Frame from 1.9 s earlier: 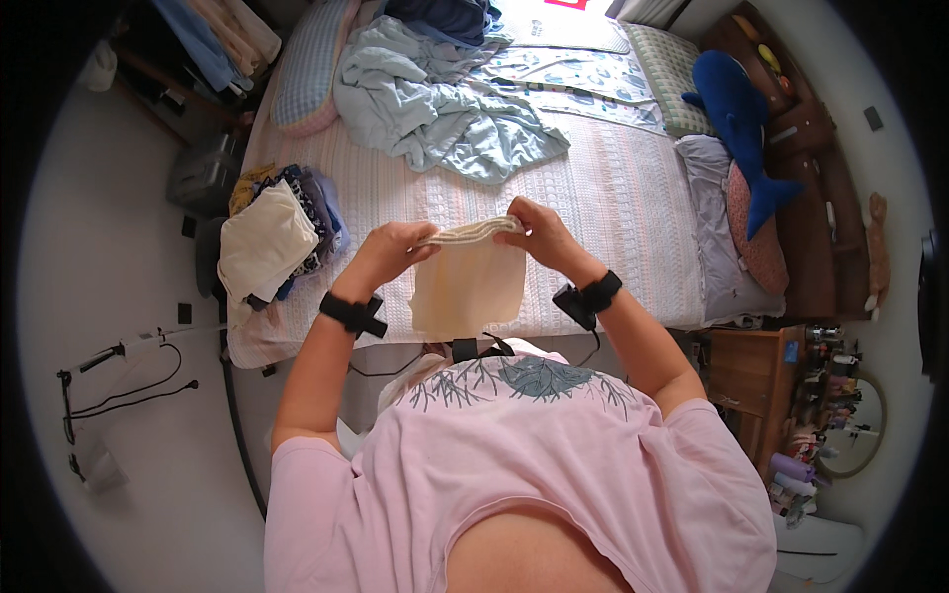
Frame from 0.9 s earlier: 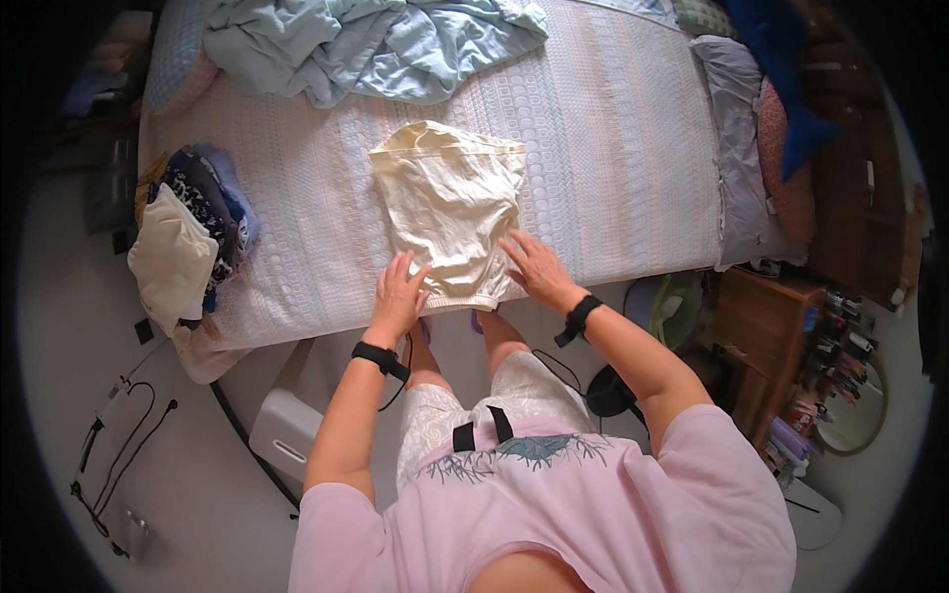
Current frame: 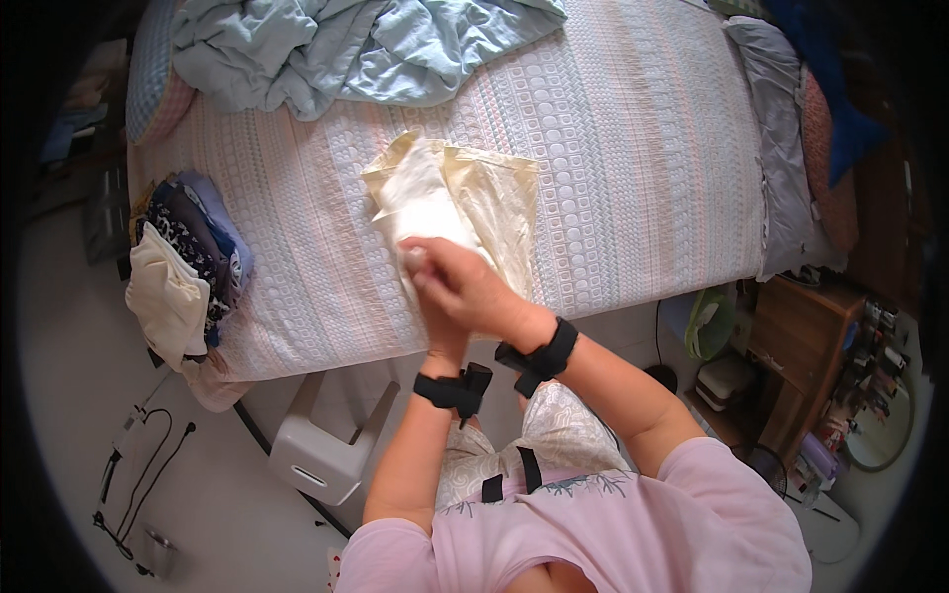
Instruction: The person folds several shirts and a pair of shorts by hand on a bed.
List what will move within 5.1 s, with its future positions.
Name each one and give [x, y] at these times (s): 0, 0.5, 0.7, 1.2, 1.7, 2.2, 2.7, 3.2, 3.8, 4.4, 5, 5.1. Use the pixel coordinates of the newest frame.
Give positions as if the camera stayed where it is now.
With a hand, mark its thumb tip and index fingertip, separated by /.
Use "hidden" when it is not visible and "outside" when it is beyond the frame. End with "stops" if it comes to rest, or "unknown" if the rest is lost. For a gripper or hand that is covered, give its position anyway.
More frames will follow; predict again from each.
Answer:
cream shorts: [460, 211] [412, 249] [414, 248] [426, 251] [414, 255] [358, 250] [360, 274] [369, 266] [367, 270] [378, 268] [424, 300] [410, 278]
left hand: [466, 272]/[435, 243] [268, 310]/[246, 307] [334, 309]/[305, 308] [481, 321]/[469, 288] [488, 319]/[481, 296] [371, 344]/[367, 327] [376, 342]/[369, 328] [357, 327]/[351, 313] [322, 300]/[289, 278] [368, 342]/[373, 331] [383, 351]/[407, 346] [353, 326]/[382, 315]
right hand: [435, 272]/[421, 244] [521, 246]/[546, 232] [517, 241]/[535, 235] [559, 231]/[560, 231] [542, 195]/[515, 188] [313, 285]/[304, 255] [394, 188]/[400, 165] [429, 164]/[440, 139] [401, 211]/[393, 174] [425, 318]/[428, 307] [485, 300]/[477, 309] [476, 259]/[468, 263]

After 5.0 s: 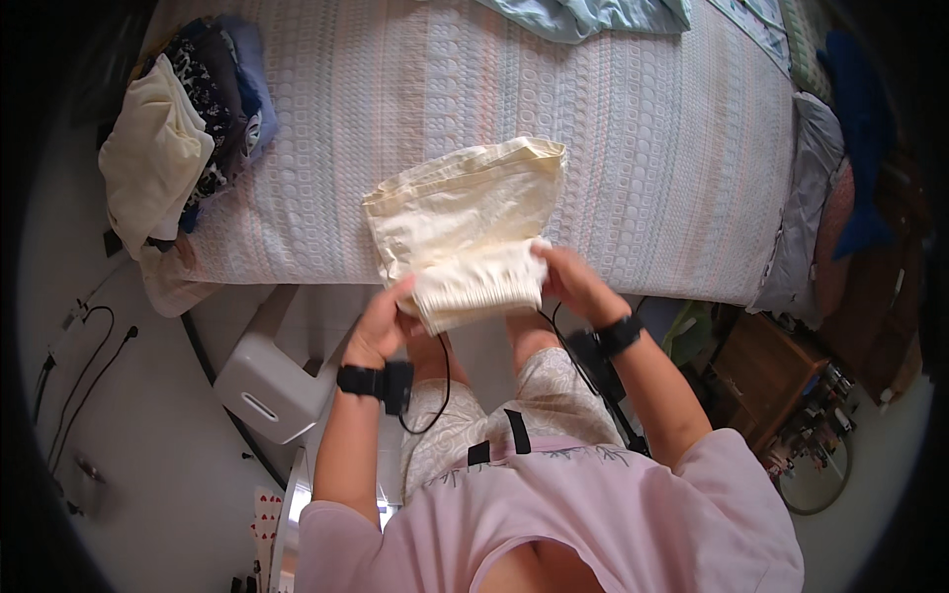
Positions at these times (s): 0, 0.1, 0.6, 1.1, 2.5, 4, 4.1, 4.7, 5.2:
cream shorts: [467, 230] [462, 201] [467, 191] [464, 204] [450, 242] [451, 203] stops
left hand: [406, 275]/[428, 276] [381, 238]/[412, 234] [431, 248]/[427, 208] [422, 227]/[414, 186] [483, 344]/[489, 340] [401, 217]/[379, 193] [393, 219]/[373, 199] [449, 232]/[444, 181] [419, 208]/[398, 160]
right hand: [535, 247]/[518, 254] [540, 202]/[525, 205] [440, 241]/[433, 199] [519, 197]/[531, 160] [505, 191]/[498, 180] [500, 171]/[503, 158] [503, 167]/[504, 150] [456, 218]/[455, 172] [487, 170]/[499, 136]

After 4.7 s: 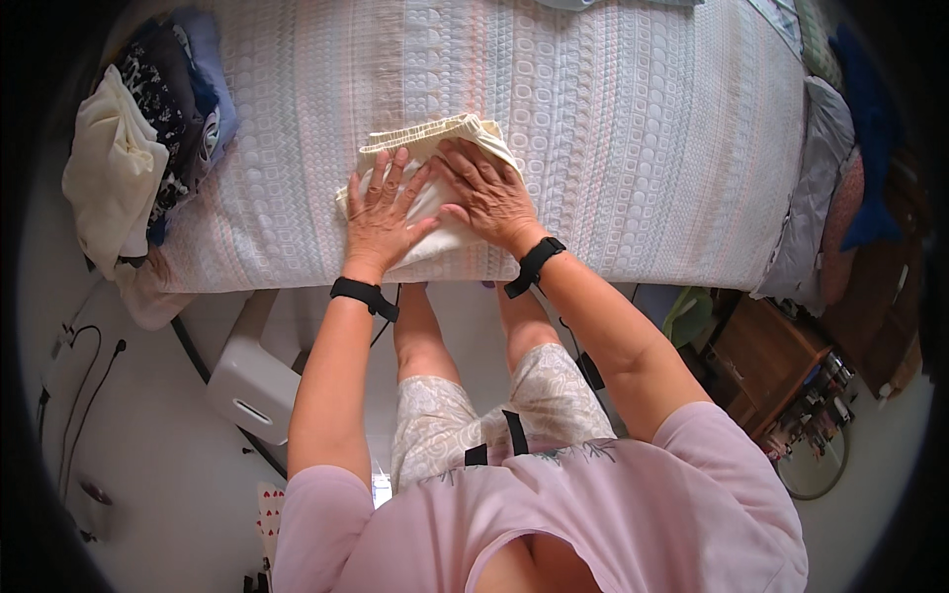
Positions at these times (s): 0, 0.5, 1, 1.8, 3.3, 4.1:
left hand: [437, 223]/[430, 167] [402, 199]/[376, 147] [376, 197]/[373, 164] [374, 224]/[384, 206] [434, 221]/[397, 143] [406, 213]/[367, 210]
right hand: [444, 208]/[442, 157] [478, 154]/[491, 116] [494, 169]/[484, 144] [521, 188]/[515, 180] [467, 175]/[488, 120] [502, 186]/[508, 170]

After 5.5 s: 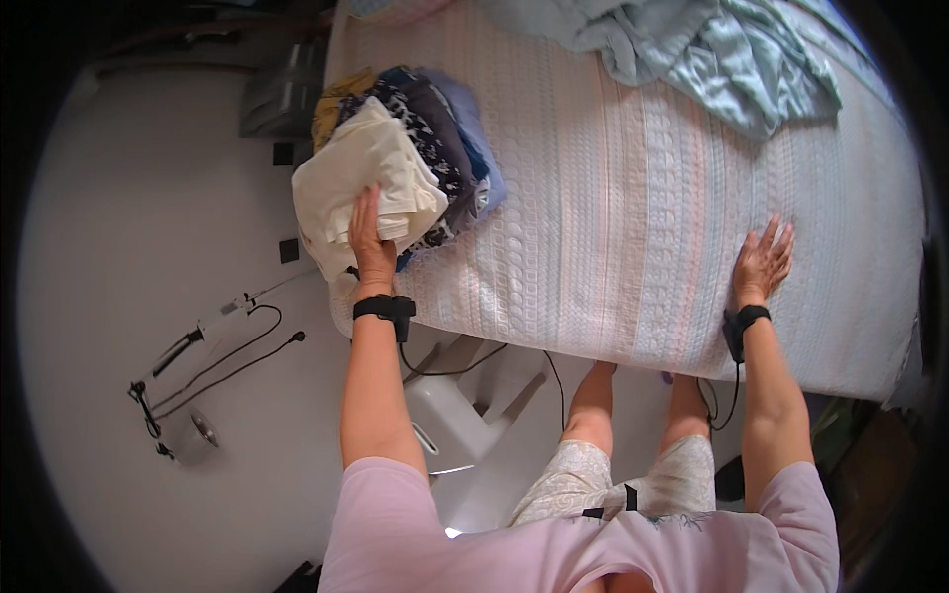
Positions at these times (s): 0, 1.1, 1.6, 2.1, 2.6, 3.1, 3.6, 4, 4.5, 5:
light blue blanket: [690, 47] [690, 47] [690, 47] [690, 47] [690, 47] [635, 0] [667, 22] [710, 72] hidden [810, 380]
left hand: [384, 218]/[377, 185] [400, 224]/[372, 188] [423, 190]/[390, 162] [529, 235]/[513, 181] [619, 263]/[557, 195] [622, 261]/[556, 197] [629, 249]/[564, 186] [633, 130]/[618, 124] [201, 375]/[181, 362] [320, 428]/[296, 404]
right hand: [753, 234]/[777, 217] [752, 244]/[777, 224] [745, 245]/[773, 223] [742, 249]/[772, 226] [737, 251]/[767, 228] [713, 92]/[747, 112] [780, 253]/[772, 222] [813, 529]/[818, 495] unknown

